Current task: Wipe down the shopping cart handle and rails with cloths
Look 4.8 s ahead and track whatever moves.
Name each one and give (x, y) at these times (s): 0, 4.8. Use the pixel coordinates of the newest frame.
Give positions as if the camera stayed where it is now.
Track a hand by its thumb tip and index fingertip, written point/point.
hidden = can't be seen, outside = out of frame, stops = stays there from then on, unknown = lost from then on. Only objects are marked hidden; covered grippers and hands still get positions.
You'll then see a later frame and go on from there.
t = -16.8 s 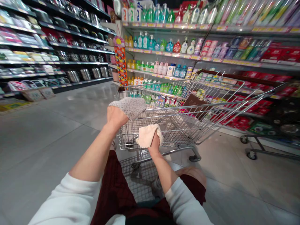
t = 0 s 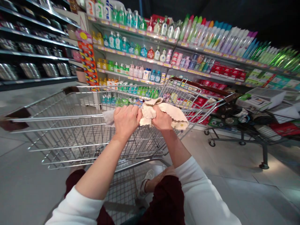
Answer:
metal wire shopping cart: (124, 134) (142, 129)
left hand: (139, 109)/(136, 115) (140, 101)/(137, 100)

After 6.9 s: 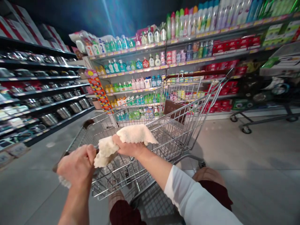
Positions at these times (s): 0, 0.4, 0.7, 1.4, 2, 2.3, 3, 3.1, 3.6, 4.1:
metal wire shopping cart: (148, 137) (149, 140) (151, 134) (147, 136) (150, 129) (149, 125) (157, 132) (156, 132) (152, 135) (149, 134)
grey textured cloth: (65, 181) (71, 187) (105, 159) (114, 155) (144, 146) (155, 142) (136, 149) (139, 149) (139, 150) (101, 158)
cream cloth: (125, 139) (133, 138) (142, 133) (163, 121) (164, 128) (170, 126) (186, 124) (188, 124) (189, 130) (189, 128)
left hand: (91, 148)/(87, 159) (101, 144)/(96, 158) (88, 135)/(89, 153) (107, 131)/(107, 144) (137, 123)/(139, 130) (151, 122)/(150, 128) (133, 127)/(131, 134) (134, 128)/(134, 135) (137, 132)/(132, 137) (133, 138)/(130, 146)
right hand: (115, 143)/(116, 140) (124, 144)/(123, 139) (134, 140)/(130, 135) (161, 123)/(163, 123) (159, 120)/(158, 123) (165, 133)/(166, 130) (184, 133)/(183, 129) (186, 131)/(185, 127) (171, 140)/(170, 135) (170, 140)/(169, 135)

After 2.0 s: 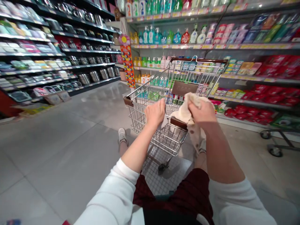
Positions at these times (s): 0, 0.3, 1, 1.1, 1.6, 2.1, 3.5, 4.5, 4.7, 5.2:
metal wire shopping cart: (173, 109) (174, 106) (179, 114) (179, 114) (174, 115) (172, 114) (170, 115) stops
grey textured cloth: (163, 122) (174, 122) (155, 122) (158, 124) (160, 124) (128, 119) (132, 123) (130, 122) stops
cream cloth: (190, 112) (195, 113) (214, 117) (217, 117) (215, 124) (216, 121) (222, 125) (207, 144) (208, 145) (200, 147)
left hand: (164, 99)/(161, 107) (178, 103)/(172, 109) (158, 102)/(154, 109) (160, 103)/(156, 110) (163, 108)/(156, 111) (157, 111)/(151, 118) (158, 114)/(153, 121) (155, 114)/(151, 122) stops
right hand: (188, 103)/(184, 106) (188, 118)/(189, 116) (208, 125)/(207, 120) (210, 123)/(210, 119) (190, 127)/(190, 122) (190, 126)/(190, 121) (218, 132)/(217, 128) (203, 150)/(200, 143) (203, 152)/(202, 144) (195, 151)/(194, 144)

